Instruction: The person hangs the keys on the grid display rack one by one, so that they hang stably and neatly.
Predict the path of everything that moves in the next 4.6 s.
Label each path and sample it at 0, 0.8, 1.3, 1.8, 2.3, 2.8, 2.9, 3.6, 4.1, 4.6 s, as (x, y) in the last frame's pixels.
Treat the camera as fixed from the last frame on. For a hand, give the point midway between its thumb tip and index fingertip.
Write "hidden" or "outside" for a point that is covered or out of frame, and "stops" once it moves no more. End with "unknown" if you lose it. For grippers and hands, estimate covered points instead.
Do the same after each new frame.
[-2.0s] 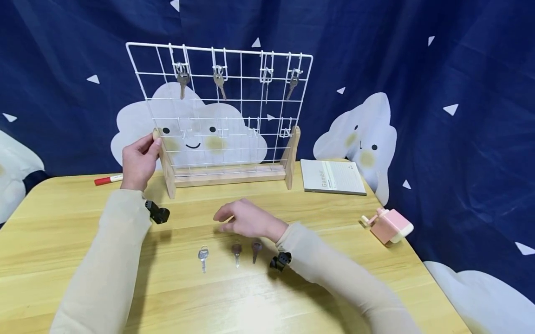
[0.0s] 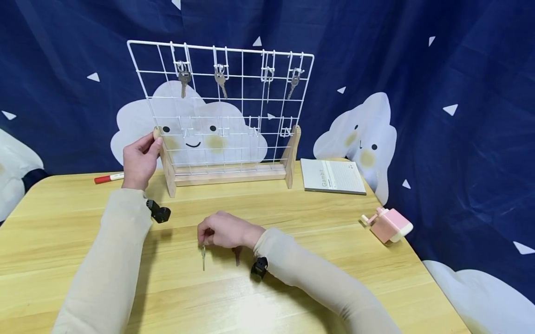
silver key with ring: (203, 255) (201, 233) (196, 208) (189, 183) (182, 160) (183, 146) (183, 145) (188, 147) stops
right hand: (200, 246) (196, 228) (191, 201) (185, 176) (180, 151) (183, 136) (183, 135) (186, 139) (194, 160) (208, 193)

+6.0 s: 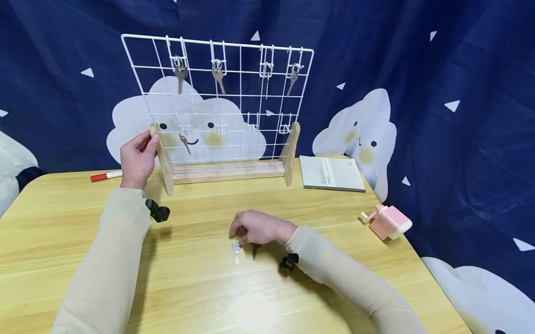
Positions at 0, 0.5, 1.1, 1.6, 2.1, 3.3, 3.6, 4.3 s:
silver key with ring: (236, 250) (237, 251) (236, 248) (235, 241) (231, 225) (227, 182) (224, 167) (220, 146)
right hand: (233, 243) (236, 244) (234, 239) (233, 232) (230, 221) (225, 172) (223, 156) (219, 135)

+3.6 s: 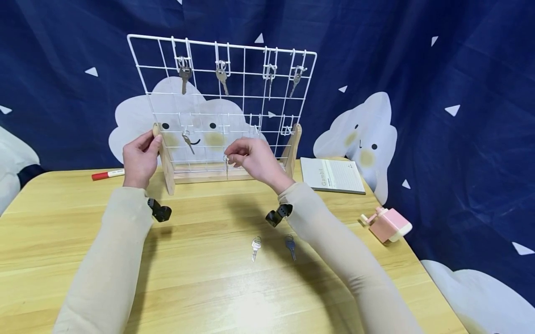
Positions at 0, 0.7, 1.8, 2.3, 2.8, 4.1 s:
silver key with ring: (227, 167) (223, 146) (225, 142) stops
right hand: (225, 156) (222, 135) (229, 143) (235, 173) (251, 201) (255, 241)

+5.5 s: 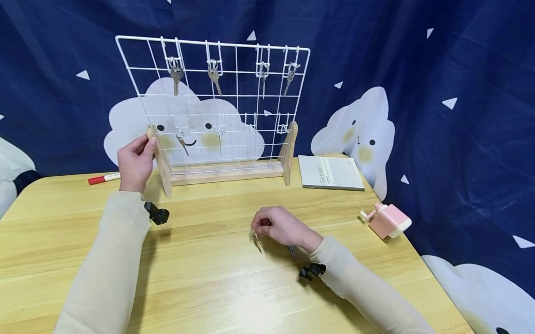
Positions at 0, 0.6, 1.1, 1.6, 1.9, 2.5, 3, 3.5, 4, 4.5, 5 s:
silver key with ring: (257, 240) (254, 224) (257, 202) (254, 186) (253, 176) (252, 151) (254, 140) stops
right hand: (253, 232) (252, 218) (255, 197) (253, 178) (253, 167) (252, 140) (255, 131) (253, 131) (260, 137) (265, 157) (274, 190)

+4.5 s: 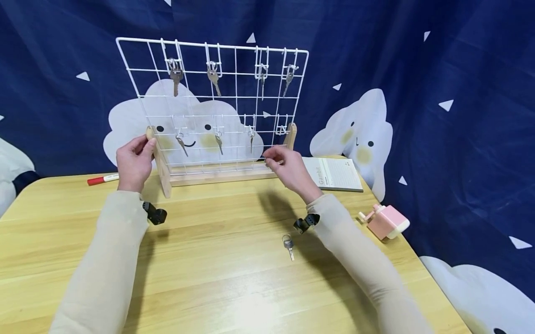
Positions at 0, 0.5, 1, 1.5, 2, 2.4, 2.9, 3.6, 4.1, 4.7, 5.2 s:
silver key with ring: (289, 247) (289, 247) (289, 247) (289, 247) (289, 246) (292, 248) (290, 246) (285, 224) (285, 204) (284, 180) (288, 158)
right hand: (264, 158) (273, 190) (284, 224) (282, 237) (284, 240) (286, 239) (287, 239) (285, 218) (285, 197) (285, 170) (289, 147)

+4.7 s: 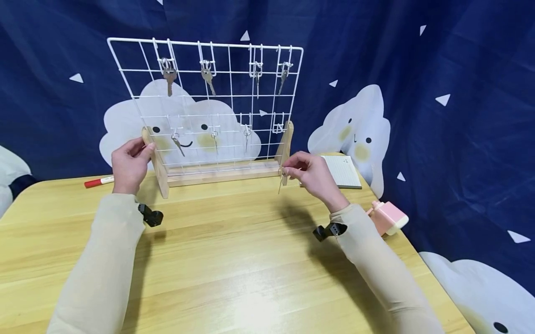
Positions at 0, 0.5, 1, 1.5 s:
silver key with ring: (281, 179) (285, 156) (283, 144) (282, 140)
right hand: (282, 169) (285, 146) (284, 131) (283, 126)

